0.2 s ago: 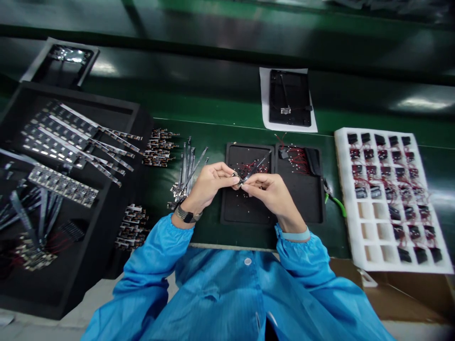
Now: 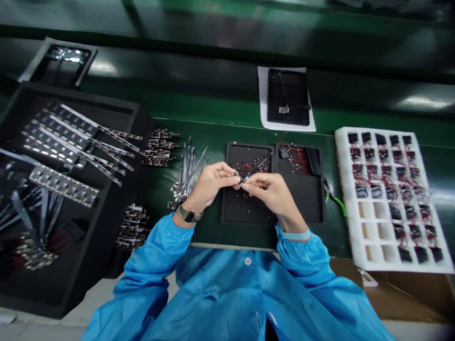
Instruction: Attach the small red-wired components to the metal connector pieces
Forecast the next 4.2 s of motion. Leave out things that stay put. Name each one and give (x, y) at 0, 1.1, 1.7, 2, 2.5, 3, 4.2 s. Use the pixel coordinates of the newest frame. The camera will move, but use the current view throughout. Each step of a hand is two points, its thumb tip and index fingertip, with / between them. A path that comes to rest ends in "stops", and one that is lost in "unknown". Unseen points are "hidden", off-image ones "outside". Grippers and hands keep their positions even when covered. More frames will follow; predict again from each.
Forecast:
metal connector board with ribbon cable: (248, 174) (217, 150) (217, 154) (218, 155) (224, 165) (232, 177) (238, 177)
small black speaker with red wires: hidden (223, 167) (216, 173) (217, 172) (216, 173) (221, 178) (219, 185)
left hand: (243, 180)/(232, 176) (207, 156)/(199, 153) (207, 158)/(201, 154) (208, 158)/(203, 155) (215, 162)/(214, 157) (227, 171)/(226, 161) (235, 189)/(239, 188)
right hand: (241, 186)/(243, 189) (251, 179)/(248, 178) (243, 193)/(241, 194) (238, 196)/(237, 196) (249, 177)/(250, 181) (249, 181)/(250, 182) (238, 192)/(240, 196)

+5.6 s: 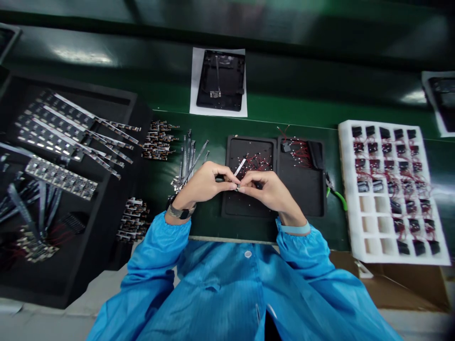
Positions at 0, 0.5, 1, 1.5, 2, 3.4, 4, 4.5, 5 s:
metal connector board with ribbon cable: (238, 171) (227, 171) (215, 186) (174, 195) stops
metal connector board with ribbon cable: hidden hidden hidden hidden hidden (191, 176) (209, 154) (226, 151) (226, 149)
small black speaker with red wires: (220, 179) (215, 176) (216, 195) hidden hidden hidden hidden hidden hidden
small black speaker with red wires: hidden hidden hidden hidden hidden hidden (324, 169) (319, 161) (296, 158)
left hand: (238, 186)/(240, 185) (223, 166)/(222, 154) (201, 188)/(200, 183) (174, 212)/(173, 208) (172, 217)/(169, 210) (192, 179)/(189, 175) (199, 166)/(193, 156) (217, 155)/(213, 148) (217, 155)/(212, 150)
right hand: (237, 188)/(240, 192) (249, 181)/(247, 187) (210, 202)/(208, 195) (199, 212)/(203, 212) (188, 193)/(185, 184) (294, 154)/(293, 148) (314, 169)/(320, 163) (328, 162)/(324, 161) (307, 156)/(299, 161)

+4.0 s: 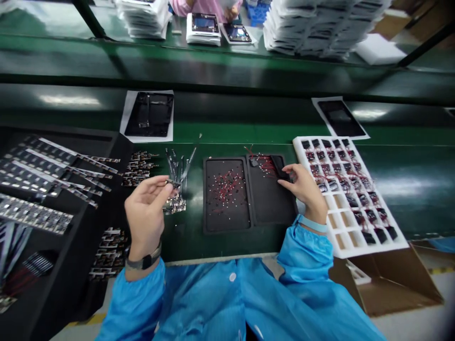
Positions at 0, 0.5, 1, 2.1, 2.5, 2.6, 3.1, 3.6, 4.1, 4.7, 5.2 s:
metal connector board with ribbon cable: (183, 173) (198, 169) (198, 168) (209, 177) (208, 177) (209, 177) (208, 177) (207, 178) (210, 178) (210, 181) (212, 184)
small black speaker with red wires: (286, 176) (281, 169) (257, 169) (209, 180) (209, 180) (209, 181) hidden hidden hidden hidden hidden
left hand: (174, 185)/(168, 177) (190, 173)/(187, 169) (190, 174)/(187, 170) (202, 180)/(199, 177) (201, 179)/(199, 177) (202, 179)/(199, 177) (201, 179)/(198, 177) (201, 180)/(198, 177) (204, 182)/(200, 179) (206, 184)/(201, 183) (206, 189)/(200, 185)
right hand: (278, 177)/(283, 171) (286, 170)/(285, 170) (264, 167)/(260, 171) (207, 187)/(207, 192) (210, 185)/(209, 191) (210, 186)/(210, 191) (207, 190)/(206, 189) (209, 185)/(209, 188) (209, 188)/(210, 191) (210, 189)/(211, 193) (208, 194)/(210, 196)

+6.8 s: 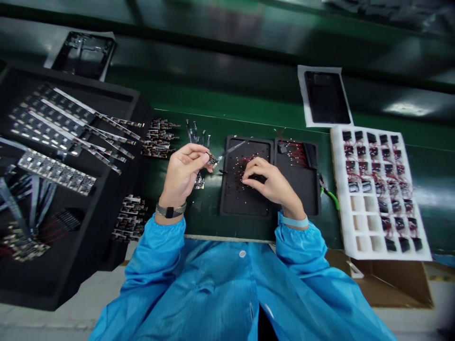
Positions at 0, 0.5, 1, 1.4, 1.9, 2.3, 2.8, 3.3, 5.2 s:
metal connector board with ribbon cable: (223, 155) (221, 154) (220, 168) (228, 180) (236, 182) (236, 186) (236, 186) (236, 190) (277, 109)
small black speaker with red wires: (223, 171) (216, 170) (216, 172) (216, 175) (216, 179) (217, 181) (217, 180) (217, 182) hidden
left hand: (212, 156)/(206, 152) (203, 147)/(199, 146) (211, 154)/(210, 147) (226, 168)/(224, 166) (233, 181)/(236, 178) (233, 185)/(237, 185) (233, 185)/(236, 185) (235, 189)/(237, 188) (277, 108)/(280, 104)
right hand: (243, 180)/(244, 182) (245, 172)/(245, 171) (245, 175)/(245, 176) (242, 178)/(243, 180) (238, 185)/(238, 187) (237, 187)/(238, 190) (237, 188)/(237, 190) (237, 192)/(239, 194) (316, 151)/(309, 153)

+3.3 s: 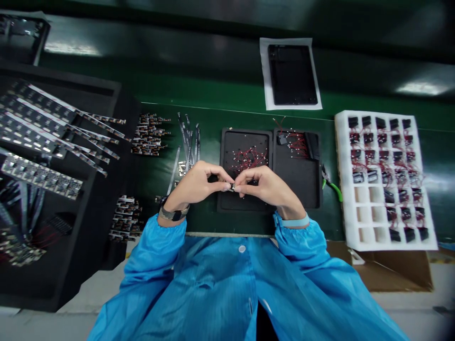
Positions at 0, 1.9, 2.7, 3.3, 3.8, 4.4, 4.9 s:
metal connector board with ribbon cable: (232, 187) (276, 96) (246, 91) stops
metal connector board with ribbon cable: hidden hidden hidden (180, 178) (193, 168) (221, 143) (227, 154)
small black speaker with red wires: (213, 178) hidden (269, 103) stops
small black speaker with red wires: hidden hidden hidden (282, 138) (258, 170) (229, 164) (226, 162)
left hand: (230, 186)/(233, 185) (275, 95)/(279, 90) (179, 149)/(185, 133) (177, 186)/(178, 179) (187, 178)/(186, 178) (216, 154)/(211, 153) (223, 158)/(220, 156)
right hand: (233, 189)/(235, 190) (318, 141)/(311, 143) (286, 139)/(288, 139) (293, 129)/(295, 130) (257, 156)/(257, 157) (229, 164)/(231, 168) (227, 165)/(230, 169)

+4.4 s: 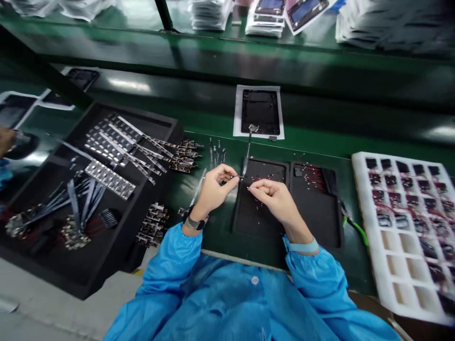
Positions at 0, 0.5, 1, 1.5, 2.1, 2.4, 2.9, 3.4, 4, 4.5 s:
metal connector board with ribbon cable: (244, 170) (248, 180) (250, 180) (250, 180) (249, 185) (250, 187) (252, 188) (240, 173) (234, 167) (234, 166)
small black speaker with red wires: (248, 189) (246, 187) (247, 186) (247, 185) hidden hidden hidden (233, 189) (234, 185) (231, 183)
left hand: (239, 179)/(235, 177) (245, 183)/(242, 181) (247, 185)/(243, 183) (247, 185)/(243, 183) (247, 191)/(243, 188) (248, 193)/(243, 190) (249, 195)/(244, 192) (233, 181)/(229, 178) (225, 173)/(223, 171) (225, 173)/(223, 170)
right hand: (249, 189)/(249, 192) (248, 190)/(249, 193) (248, 191)/(248, 193) (247, 190)/(247, 193) (245, 195)/(246, 199) (246, 198)/(247, 198) (246, 200)/(248, 200) (265, 201)/(262, 199) (256, 186)/(255, 187) (260, 184)/(257, 182)

